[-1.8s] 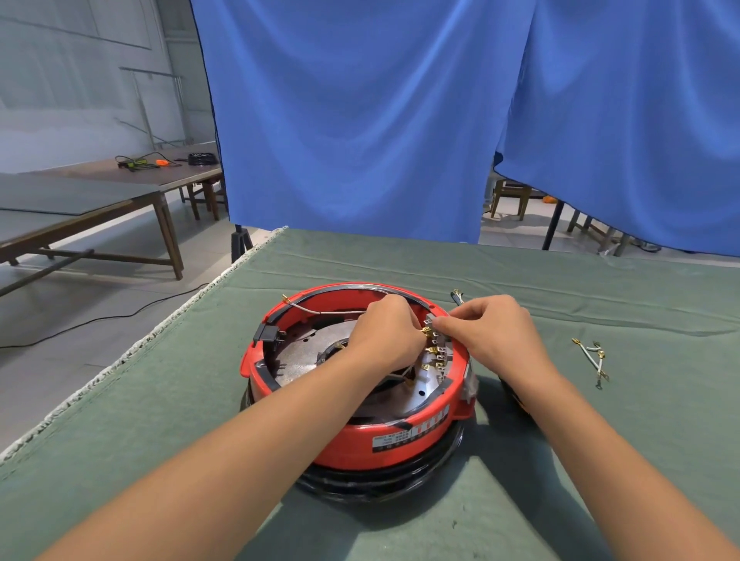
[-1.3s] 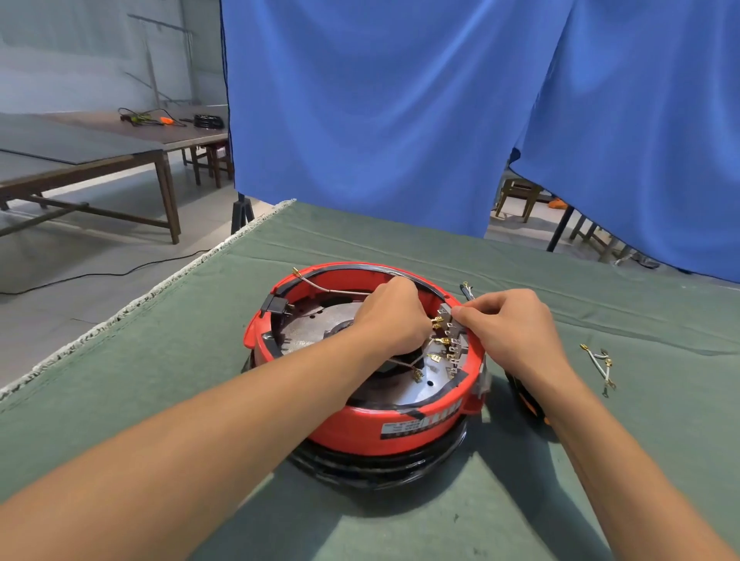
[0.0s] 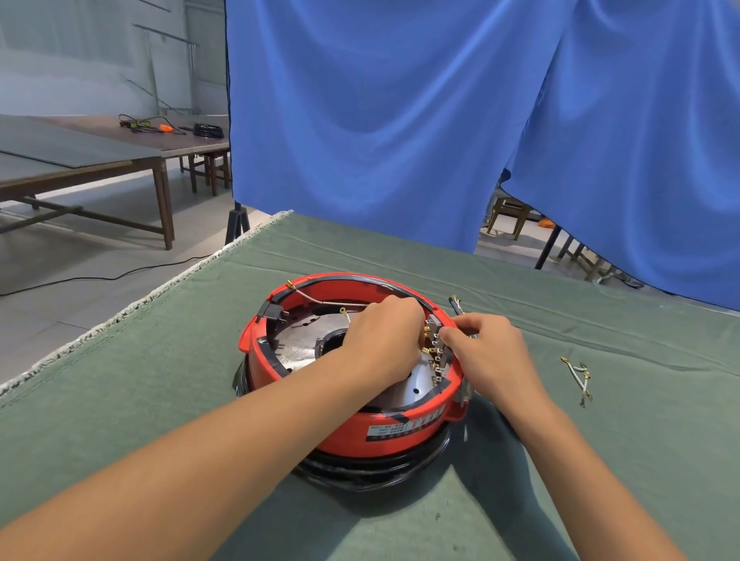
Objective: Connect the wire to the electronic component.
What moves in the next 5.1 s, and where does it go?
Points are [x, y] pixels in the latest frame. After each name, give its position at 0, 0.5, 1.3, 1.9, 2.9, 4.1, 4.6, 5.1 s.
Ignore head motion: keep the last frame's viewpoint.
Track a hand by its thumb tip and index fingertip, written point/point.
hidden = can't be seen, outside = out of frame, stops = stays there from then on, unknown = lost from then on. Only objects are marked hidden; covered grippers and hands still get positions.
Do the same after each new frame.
white wire with ring terminal: [425, 335] [425, 335] [428, 337] [429, 351] [430, 368] [434, 353] [435, 353] hidden
left hand: [407, 336]/[417, 334] [408, 336]/[416, 339] [410, 334]/[416, 332] [415, 340]/[422, 345] [421, 358]/[431, 358] [422, 339]/[430, 331] [421, 338]/[429, 333] [428, 331]/[425, 330]
right hand: [445, 326]/[436, 336] [445, 328]/[434, 336] [447, 325]/[440, 338] [447, 323]/[446, 329] [447, 327]/[465, 356] [445, 317]/[457, 339] stops

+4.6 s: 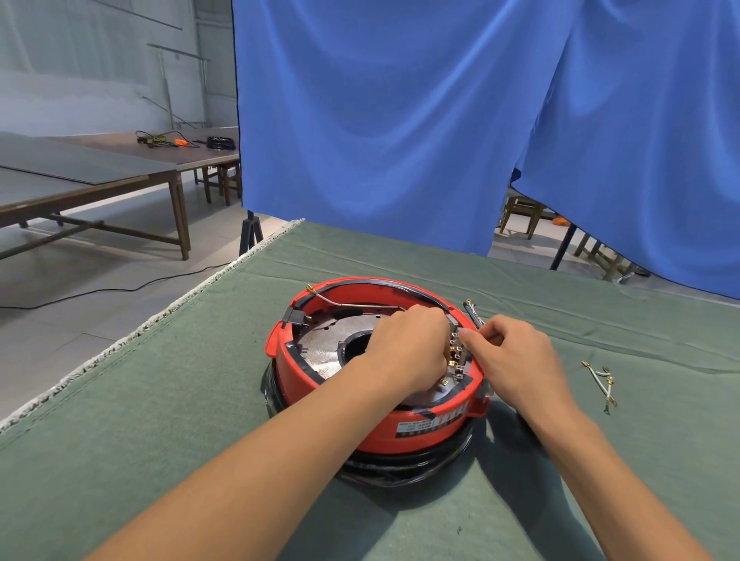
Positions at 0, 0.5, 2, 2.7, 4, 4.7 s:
white wire with ring terminal: [451, 361] hidden [453, 366] hidden [467, 372] [461, 373]
left hand: [436, 346]/[444, 340] [443, 339]/[440, 338] [434, 356]/[453, 366] [466, 366]/[467, 357] [467, 363]/[471, 362] [462, 367]/[465, 362]
right hand: [461, 322]/[473, 347] [463, 324]/[474, 348] [455, 343]/[487, 371] [458, 333]/[474, 352] [472, 324]/[478, 351] [468, 324]/[494, 350]

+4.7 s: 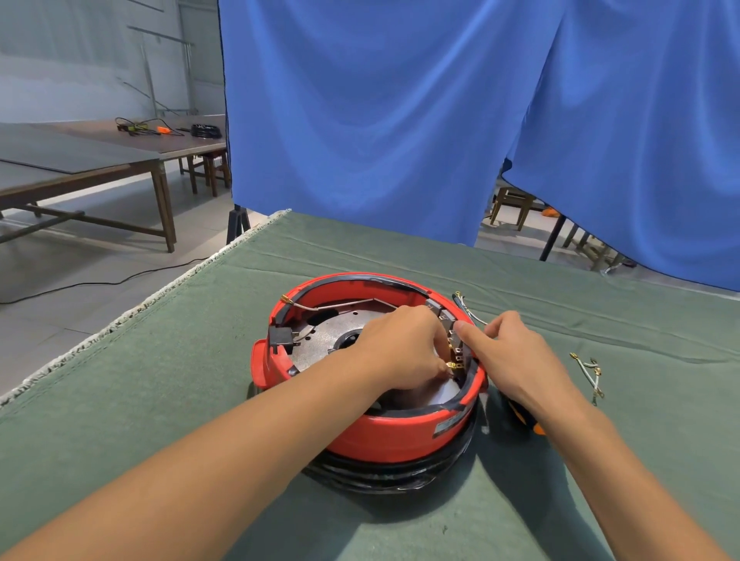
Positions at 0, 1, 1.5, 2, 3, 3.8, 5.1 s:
white wire with ring terminal: [449, 367] [451, 368] [453, 366] [455, 366] [440, 364] [430, 367] [417, 370]
left hand: [450, 361]/[453, 356] [444, 359]/[451, 358] [442, 357]/[448, 360] [439, 351]/[442, 358] [438, 345]/[442, 351] [434, 345]/[434, 348] [430, 319]/[425, 327]
right hand: [457, 317]/[483, 342] [457, 319]/[487, 371] [456, 322]/[498, 363] [460, 320]/[493, 369] [450, 318]/[494, 370] [448, 316]/[492, 361] [458, 312]/[446, 328]

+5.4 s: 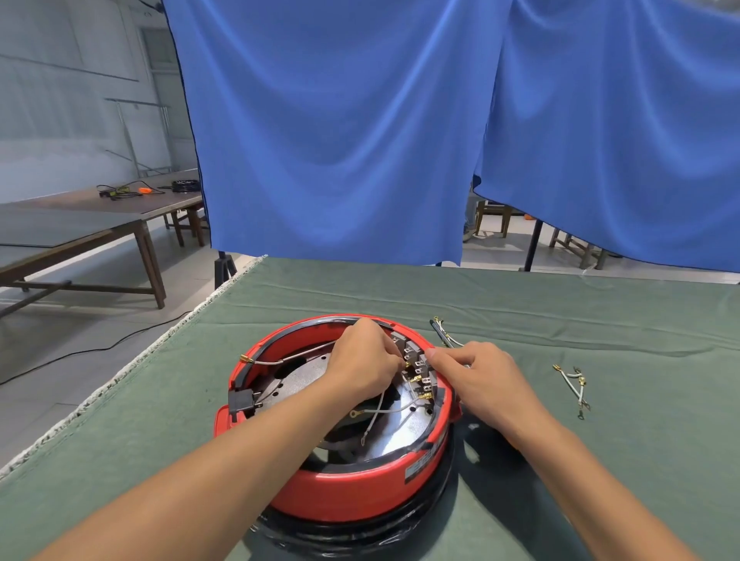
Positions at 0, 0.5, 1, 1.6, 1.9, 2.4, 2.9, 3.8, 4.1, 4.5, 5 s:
bent white wire with brass terminals: [580, 389] [580, 389] [564, 370] [522, 375] [524, 363] [513, 338] [455, 325] [456, 324] [459, 332] [442, 322] [450, 343]
left hand: [399, 359]/[402, 363] [397, 333]/[401, 327] [437, 336]/[440, 339] [432, 343]/[444, 335] [430, 346]/[444, 338] [424, 345]/[443, 340] [432, 326]/[451, 325] [443, 324]/[446, 336] [448, 331]/[447, 342] [433, 312]/[432, 328] [459, 331]/[447, 337]
right hand: [429, 345]/[431, 378] [436, 338]/[451, 378] [550, 378]/[566, 363] [526, 378]/[529, 375] [528, 370]/[536, 366] [520, 340]/[526, 334] [456, 329]/[464, 320] [467, 312]/[465, 308] [465, 316]/[466, 319] [475, 296]/[474, 309] [456, 318]/[454, 341]

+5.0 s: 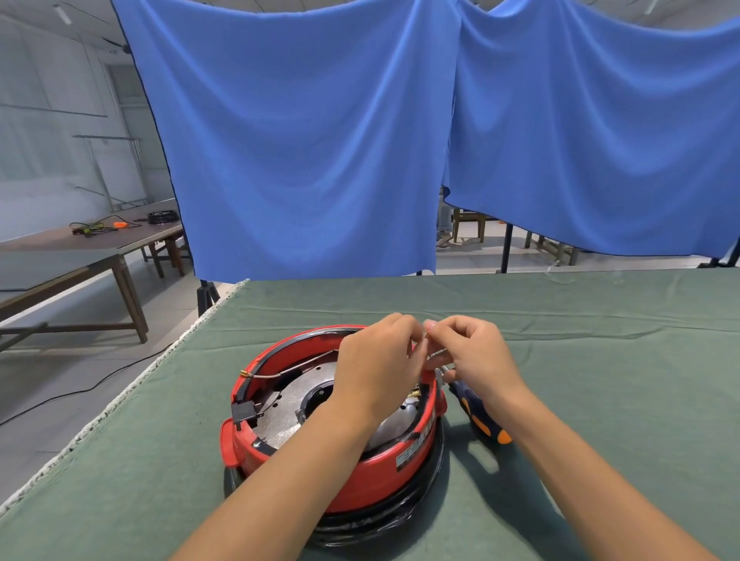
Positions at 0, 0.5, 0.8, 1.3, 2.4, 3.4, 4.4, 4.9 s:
round red and black appliance base: [334, 430] [334, 430] [334, 430] [334, 430] [334, 430] [329, 433] [324, 444] [324, 446]
bent white wire with brass terminals: [419, 344] [406, 355] [396, 358] [375, 373] [370, 387] [375, 386] [385, 383] [391, 386]
left hand: [427, 333]/[417, 339] [402, 323]/[410, 336] [397, 326]/[404, 341] [387, 346]/[387, 360] [383, 361]/[374, 375] [385, 360]/[383, 369] [379, 364]/[376, 374] [389, 376]/[392, 380]
right hand: [424, 321]/[424, 342] [420, 329]/[422, 356] [425, 325]/[423, 336] [406, 350]/[395, 340] [410, 346]/[393, 342] [410, 344]/[389, 349] [403, 349]/[383, 348] [404, 350]/[384, 351]

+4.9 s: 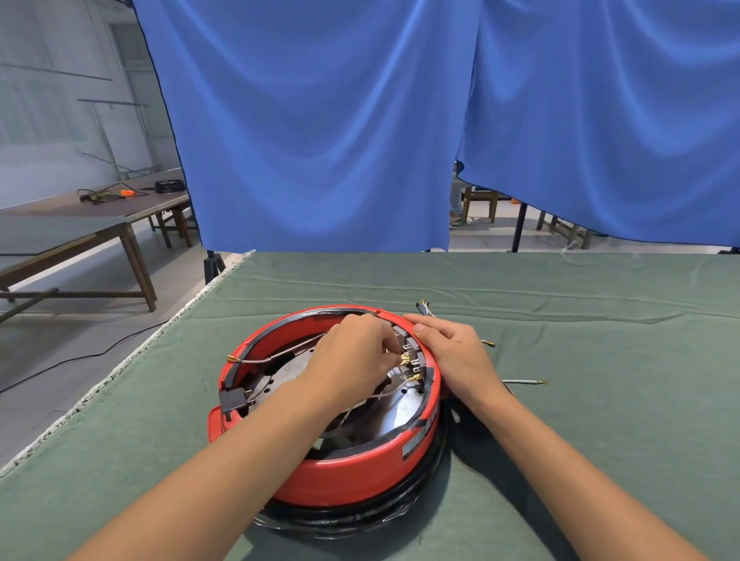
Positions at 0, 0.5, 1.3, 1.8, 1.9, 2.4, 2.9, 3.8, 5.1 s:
curved white wire with brass terminals: [486, 342] [486, 342] [486, 342] [486, 342] [486, 342] [486, 342] [486, 342] [476, 346] [442, 345]
left hand: [397, 352]/[400, 355] [381, 351]/[385, 361] [379, 349]/[386, 359] [377, 348]/[385, 359] [377, 348]/[384, 360] [381, 347]/[390, 355] [386, 345]/[390, 353] [436, 335]/[435, 330] [421, 325]/[432, 327]
right hand: [413, 325]/[393, 325] [412, 326]/[392, 323] [413, 325]/[392, 324] [414, 326]/[392, 326] [413, 326]/[393, 325] [415, 327]/[392, 324] [417, 325]/[391, 321] [497, 366]/[479, 369] [429, 332]/[429, 346]

